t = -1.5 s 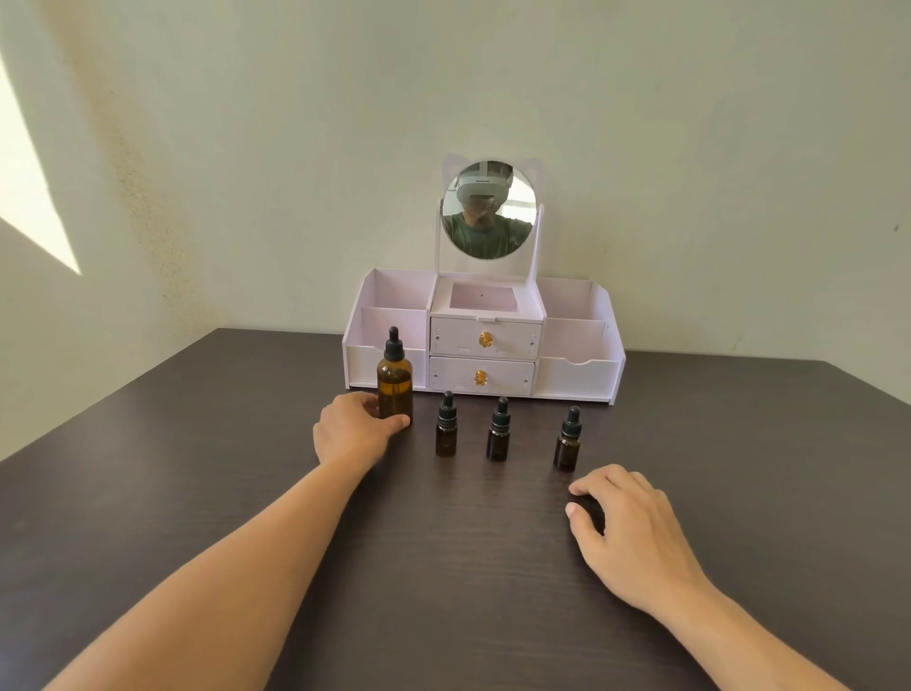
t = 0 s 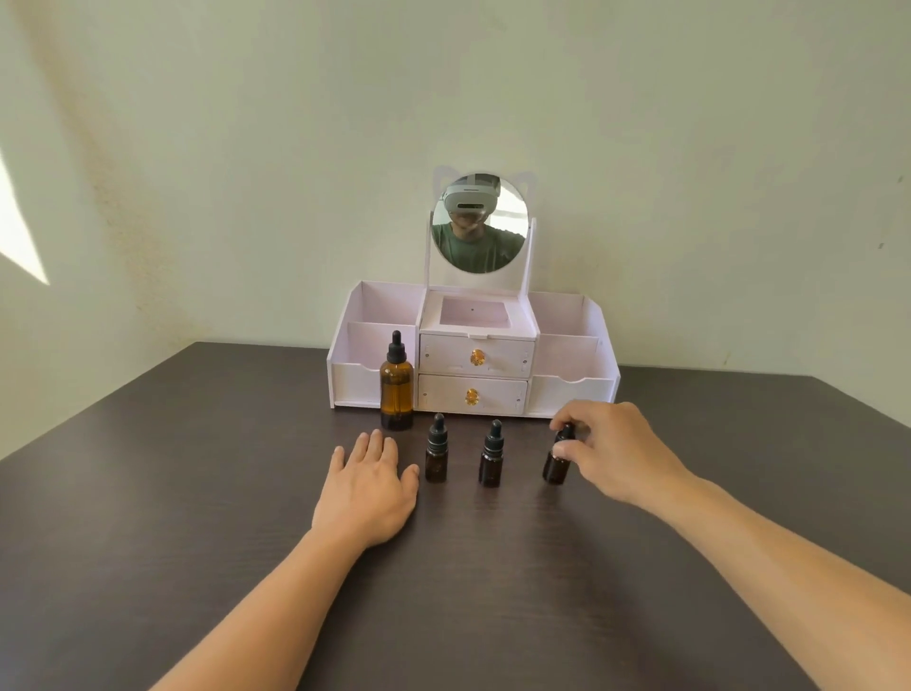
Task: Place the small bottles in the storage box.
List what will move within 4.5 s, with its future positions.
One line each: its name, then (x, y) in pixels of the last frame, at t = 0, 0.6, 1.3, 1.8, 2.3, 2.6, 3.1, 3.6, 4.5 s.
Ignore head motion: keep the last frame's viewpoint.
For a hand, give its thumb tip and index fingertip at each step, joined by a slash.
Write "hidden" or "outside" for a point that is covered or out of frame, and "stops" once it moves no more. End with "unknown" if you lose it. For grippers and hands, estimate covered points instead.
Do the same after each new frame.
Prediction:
small dark dropper bottle: (558, 457) (495, 303) (499, 316) (492, 319) stops
small dark dropper bottle: (491, 457) (491, 457) (491, 457) (491, 457) (482, 339) (468, 302) (467, 317) (459, 315) (459, 315)
small dark dropper bottle: (436, 452) (436, 452) (436, 452) (436, 452) (436, 452) (436, 452) (436, 452) (436, 452) (453, 283)
right hand: (558, 446)/(552, 435) (499, 299)/(491, 286) (494, 323)/(498, 286) (491, 440)/(476, 410) (488, 324)/(479, 317) (481, 288)/(468, 276) (470, 309)/(458, 280) (450, 396)/(429, 382) (458, 276)/(451, 254)

